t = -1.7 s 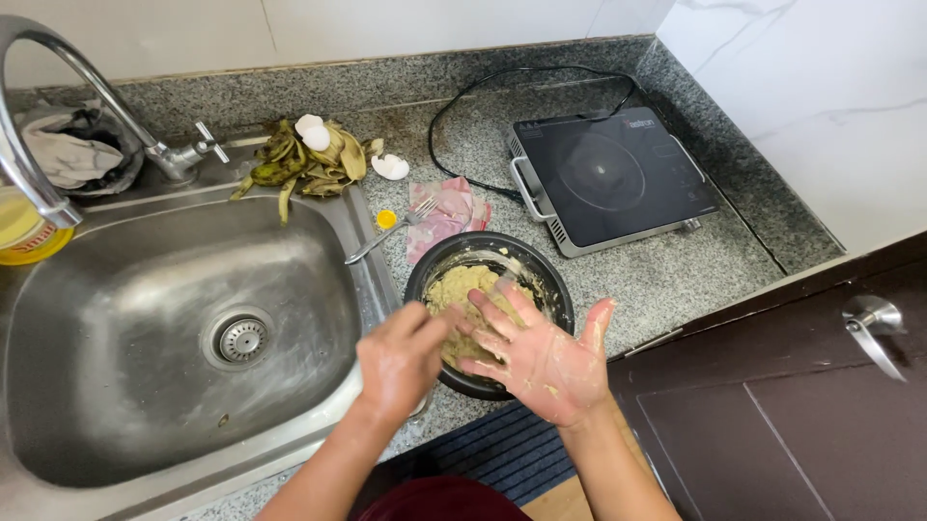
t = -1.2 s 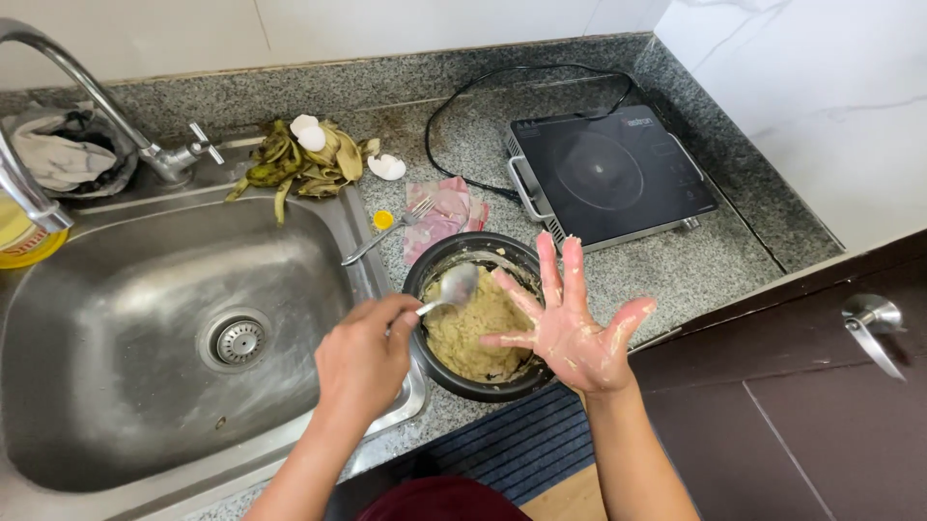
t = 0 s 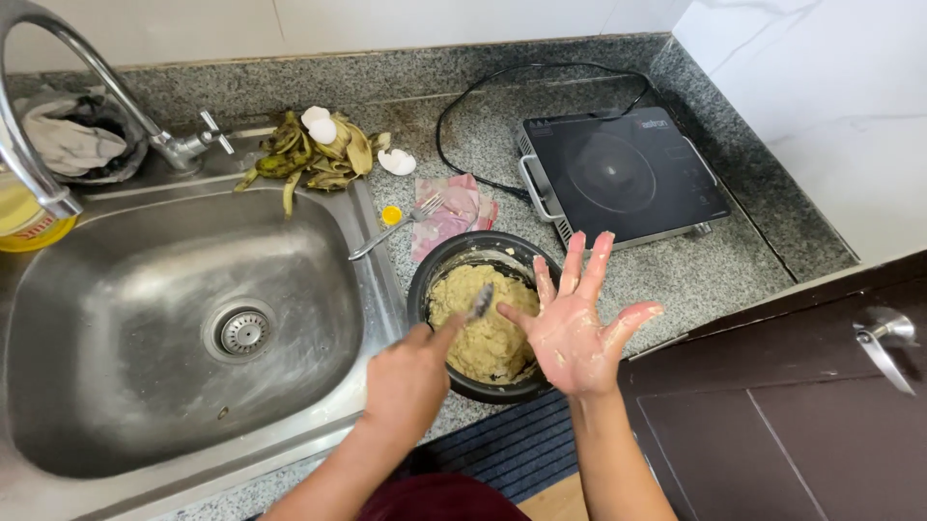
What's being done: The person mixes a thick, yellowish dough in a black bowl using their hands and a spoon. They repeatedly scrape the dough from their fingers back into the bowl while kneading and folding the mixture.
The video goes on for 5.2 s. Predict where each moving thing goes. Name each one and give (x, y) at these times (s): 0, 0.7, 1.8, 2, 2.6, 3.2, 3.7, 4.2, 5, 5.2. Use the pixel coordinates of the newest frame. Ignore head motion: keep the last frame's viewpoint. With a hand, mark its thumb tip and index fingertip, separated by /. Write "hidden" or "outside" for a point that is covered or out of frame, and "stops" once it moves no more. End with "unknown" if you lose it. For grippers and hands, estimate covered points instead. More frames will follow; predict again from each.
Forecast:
metal spoon: (469, 314) (490, 324) (482, 310) (470, 289) (437, 274) (470, 291) (468, 295) (459, 291) (491, 291) (479, 282)
left hand: (431, 349)/(453, 310) (467, 353)/(488, 324) (428, 324)/(467, 304) (414, 322)/(449, 291) (392, 303)/(419, 275) (414, 321)/(452, 291) (415, 325)/(452, 292) (418, 297)/(447, 286) (459, 290)/(480, 282) (425, 299)/(460, 281)
right hand: (658, 316)/(605, 235) (649, 324)/(598, 241) (680, 301)/(603, 256) (676, 315)/(599, 248) (520, 441)/(463, 380) (497, 433)/(464, 364) (497, 436)/(466, 360) (515, 446)/(493, 384) (556, 466)/(509, 405) (538, 464)/(511, 395)

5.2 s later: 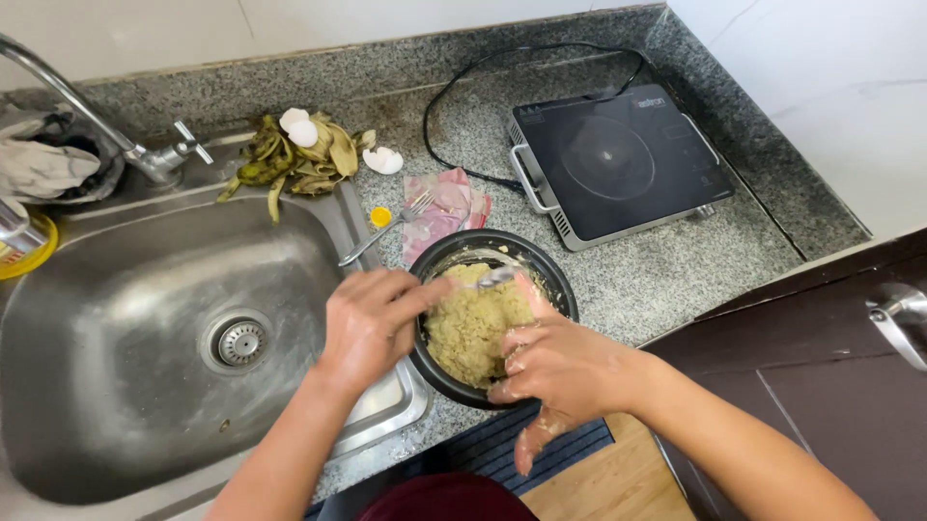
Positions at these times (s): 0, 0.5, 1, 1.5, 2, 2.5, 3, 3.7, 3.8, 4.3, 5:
metal spoon: (466, 285) (450, 264) (520, 288) (463, 291) (480, 303) (438, 279) (429, 268) (465, 316) (439, 309) (467, 324) (430, 291)
left hand: (411, 305)/(446, 285) (403, 289)/(436, 274) (471, 294)/(496, 294) (406, 310)/(445, 300) (407, 313)/(451, 301) (391, 304)/(415, 282) (381, 288)/(409, 281) (427, 321)/(446, 328) (401, 303)/(419, 316) (433, 321)/(448, 334) (396, 293)/(412, 297)
right hand: (532, 474)/(505, 401) (494, 454)/(485, 368) (476, 383)/(487, 333) (505, 326)/(478, 294) (532, 368)/(469, 363) (530, 378)/(476, 377) (542, 346)/(495, 346) (518, 357)/(499, 348) (523, 363)/(506, 364) (520, 361)/(519, 356) (532, 357)/(487, 308)

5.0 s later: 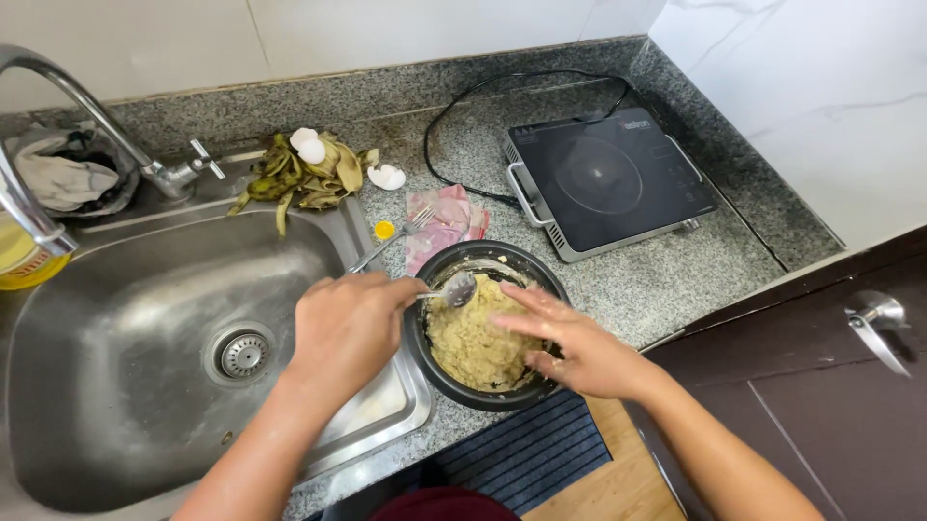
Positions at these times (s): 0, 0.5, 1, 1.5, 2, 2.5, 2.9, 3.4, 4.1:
metal spoon: (433, 295) (482, 317) (451, 293) (529, 365) (476, 311) (501, 316) (508, 316) (528, 343) (489, 302)
left hand: (401, 298)/(415, 302) (430, 337)/(454, 313) (407, 318)/(429, 294) (481, 383)/(508, 361) (433, 334)/(453, 312) (457, 337)/(478, 315) (455, 341)/(483, 315) (487, 351)/(501, 347) (439, 312)/(461, 311)
right hand: (530, 358)/(487, 312) (631, 284)/(534, 244) (642, 314)/(552, 249) (658, 288)/(596, 233) (664, 298)/(599, 235) (626, 294)/(557, 244) (613, 294)/(533, 248) (580, 293)/(504, 260) (535, 300)/(506, 266)

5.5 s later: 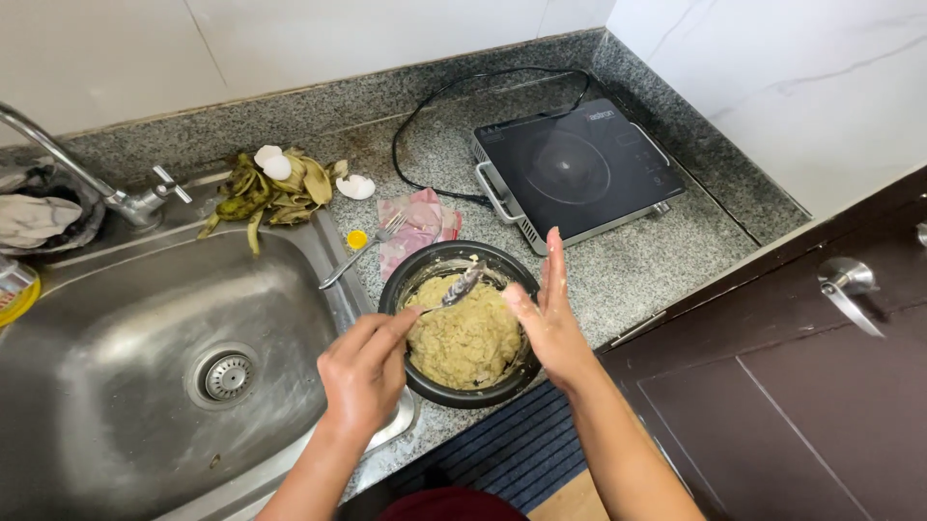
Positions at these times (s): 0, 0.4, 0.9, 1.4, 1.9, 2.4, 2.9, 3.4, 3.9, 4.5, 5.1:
metal spoon: (435, 308) (460, 326) (449, 323) (471, 339) (447, 326) (478, 344) (435, 312) (421, 309) (431, 298) (439, 313) (455, 309)
left hand: (397, 333)/(412, 310) (420, 348)/(439, 325) (413, 344)/(428, 323) (428, 363)/(444, 339) (405, 340)/(422, 319) (429, 356)/(455, 336) (389, 334)/(407, 311) (388, 326)/(395, 312) (394, 311)/(404, 297) (409, 302)/(430, 308) (435, 296)/(436, 315)
right hand: (508, 289)/(553, 233) (515, 294)/(517, 244) (465, 305)/(540, 231) (482, 298)/(542, 216) (468, 328)/(498, 236) (477, 355)/(492, 254) (507, 332)/(455, 307) (493, 386)/(444, 390) (521, 384)/(507, 388) (489, 305)/(480, 296) (462, 303)/(466, 298)

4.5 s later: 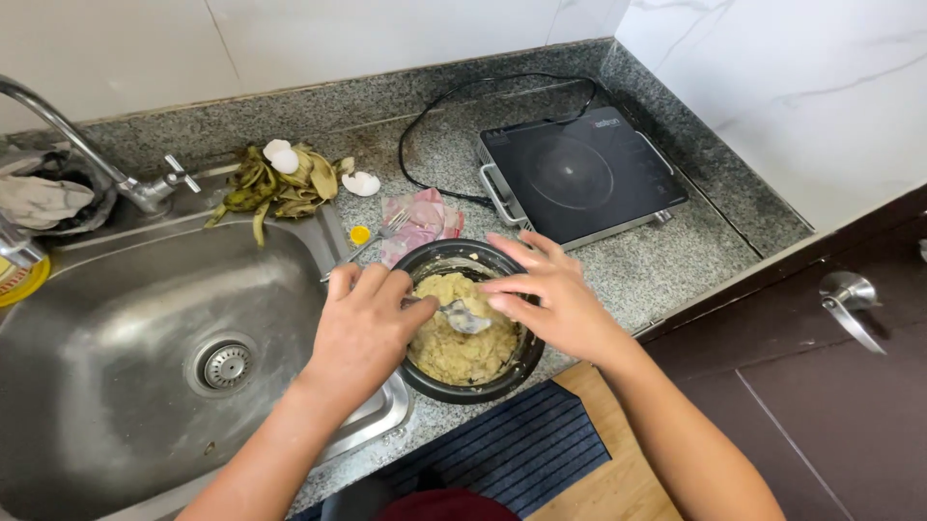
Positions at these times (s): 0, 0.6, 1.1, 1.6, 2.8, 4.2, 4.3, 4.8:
metal spoon: (440, 308) (456, 305) (450, 290) (429, 282) (413, 293) (428, 316) (431, 319) (408, 310)
left hand: (412, 296)/(432, 303) (437, 291)/(437, 310) (427, 284)/(437, 287) (411, 279)/(417, 284) (386, 308)/(395, 305) (391, 321)/(421, 325) (396, 323)/(422, 327) (372, 322)/(393, 320)
right hand: (490, 303)/(481, 294) (464, 302)/(468, 297) (475, 286)/(472, 282) (468, 275)/(467, 265) (480, 299)/(468, 291) (509, 309)/(474, 297) (506, 310)/(473, 300) (545, 284)/(497, 275)

